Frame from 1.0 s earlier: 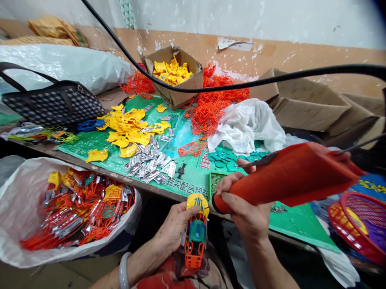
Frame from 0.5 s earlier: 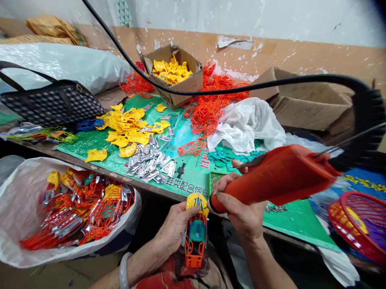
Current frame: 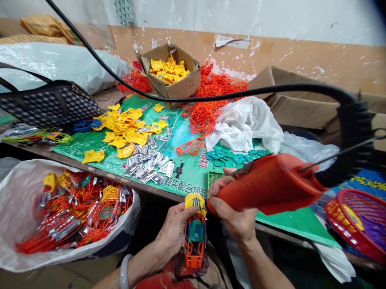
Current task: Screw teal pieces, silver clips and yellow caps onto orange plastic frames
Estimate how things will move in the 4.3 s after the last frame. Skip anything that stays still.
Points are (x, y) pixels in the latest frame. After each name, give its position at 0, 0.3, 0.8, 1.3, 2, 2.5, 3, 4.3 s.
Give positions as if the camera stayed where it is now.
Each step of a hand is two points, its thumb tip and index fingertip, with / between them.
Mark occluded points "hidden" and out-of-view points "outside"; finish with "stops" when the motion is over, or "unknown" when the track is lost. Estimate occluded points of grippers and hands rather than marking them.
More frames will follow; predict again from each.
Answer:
red electric screwdriver: (268, 186) (281, 179) (275, 140) (258, 142) (255, 144) (260, 143) (265, 160) (230, 176)
left hand: (201, 207)/(201, 209) (201, 207)/(202, 209) (197, 206)/(199, 207) (197, 207)/(198, 212) (196, 206)/(193, 214) (195, 206)/(194, 212) (194, 207)/(194, 212) (191, 207)/(195, 213)
right hand: (211, 196)/(219, 185) (217, 192)/(224, 188) (234, 150)/(238, 151) (226, 151)/(230, 151) (224, 153)/(229, 153) (226, 153)/(231, 152) (205, 184)/(211, 179) (186, 194)/(190, 198)

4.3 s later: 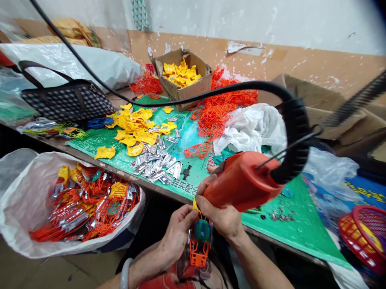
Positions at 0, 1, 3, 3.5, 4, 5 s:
red electric screwdriver: (244, 182) hidden hidden hidden (348, 253) (332, 158)
assembled orange frame with yellow cap: (201, 232) (212, 216) (86, 216) (65, 216) (63, 227) (63, 227)
left hand: (200, 210)/(202, 216) (210, 227)/(214, 230) (92, 222)/(99, 206) (106, 219)/(80, 204) (87, 229)/(78, 229) (201, 152)/(200, 144)
right hand: (198, 196)/(203, 201) (243, 174)/(249, 175) unknown

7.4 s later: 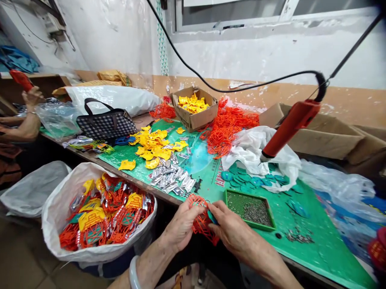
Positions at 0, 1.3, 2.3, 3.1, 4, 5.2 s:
red electric screwdriver: (289, 128) (289, 128) (289, 128) (289, 128) (289, 128) (278, 147)
orange plastic frame: (202, 218) (201, 210) (199, 211) (195, 217) (198, 218) (217, 223)
teal plastic piece: (212, 217) (209, 214) (206, 219) (201, 218) (203, 224) (214, 221)
left hand: (206, 207)/(206, 200) (204, 204)/(205, 199) (209, 220)/(206, 205) (192, 204)/(197, 200) (205, 224)/(202, 205) (219, 220)/(219, 212)
right hand: (211, 222)/(201, 214) (209, 222)/(209, 206) (207, 226)/(206, 217) (204, 222)/(203, 213) (207, 231)/(204, 224) (253, 154)/(259, 146)

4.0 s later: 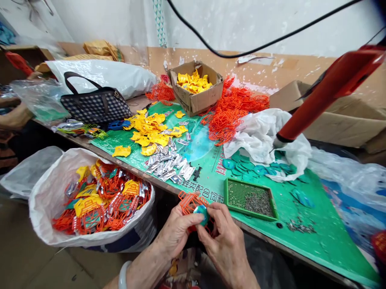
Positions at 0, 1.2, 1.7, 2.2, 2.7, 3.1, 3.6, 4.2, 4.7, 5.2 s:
red electric screwdriver: (326, 95) (304, 130) (295, 139) (291, 139) (292, 138) (300, 137) (290, 166) (274, 167) hidden hidden
orange plastic frame: (195, 210) (214, 217) (216, 214) (215, 213) (214, 214) stops
teal plastic piece: (201, 214) (213, 213) (216, 210) (216, 210) (217, 212) stops
left hand: (203, 216)/(200, 195) (218, 211)/(218, 202) (220, 211)/(221, 204) (222, 210)/(222, 201) (222, 212)/(222, 204) (220, 213)/(221, 205) (224, 216)/(222, 205) (222, 216)/(221, 207) (224, 216)/(223, 209) (224, 223)/(223, 211)
right hand: (204, 221)/(202, 215) (263, 141)/(270, 132) (256, 152)/(269, 136) (256, 153)/(267, 136) (254, 154)/(266, 138) (261, 153)/(267, 146) (270, 187)/(281, 155) (255, 194)/(267, 160) unknown

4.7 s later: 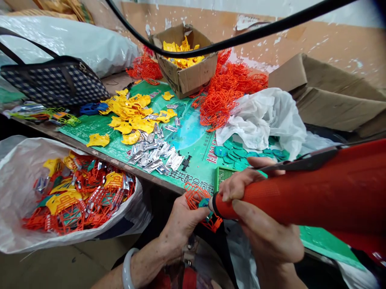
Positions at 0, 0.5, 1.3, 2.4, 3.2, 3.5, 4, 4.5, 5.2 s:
red electric screwdriver: hidden hidden (308, 137) (294, 136) (345, 189) (342, 189) (336, 188) (374, 191) (296, 137)
left hand: (213, 209)/(212, 202) (213, 216)/(212, 204) (212, 209)/(211, 199) (209, 207)/(209, 196) (208, 211)/(207, 196) (207, 209)/(207, 195) (207, 208)/(206, 195) (206, 208)/(205, 195) (210, 202)/(210, 193)

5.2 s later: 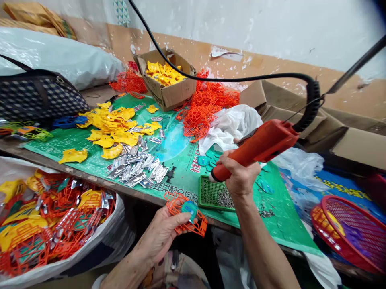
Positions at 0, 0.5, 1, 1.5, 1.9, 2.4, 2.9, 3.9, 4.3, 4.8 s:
red electric screwdriver: (256, 149) (255, 149) (258, 148) (277, 188) (271, 185) (268, 182) (273, 190) (283, 125) (265, 104) (265, 104)
orange plastic frame: (187, 215) (188, 211) (186, 212) (186, 214) (186, 214) (186, 214) (185, 215) (169, 222) (140, 221) (148, 200)
teal plastic piece: (189, 211) (189, 207) (188, 208) (187, 208) (187, 208) (188, 209) (188, 209) (172, 214) (141, 214) (149, 196)
left hand: (193, 212)/(193, 203) (192, 209)/(192, 202) (188, 206)/(189, 202) (189, 208)/(189, 201) (188, 209)/(188, 199) (188, 210)/(189, 198) (189, 208)/(190, 199) (172, 218)/(176, 205) (140, 217)/(145, 203) (147, 202)/(151, 187)
right hand: (223, 157)/(228, 158) (221, 158)/(227, 157) (225, 156)/(230, 156) (232, 202)/(249, 181) (224, 201)/(239, 170) (216, 199)/(232, 166) (209, 202)/(220, 177) (230, 158)/(277, 133) (160, 179)/(154, 183) (160, 182)/(161, 177)

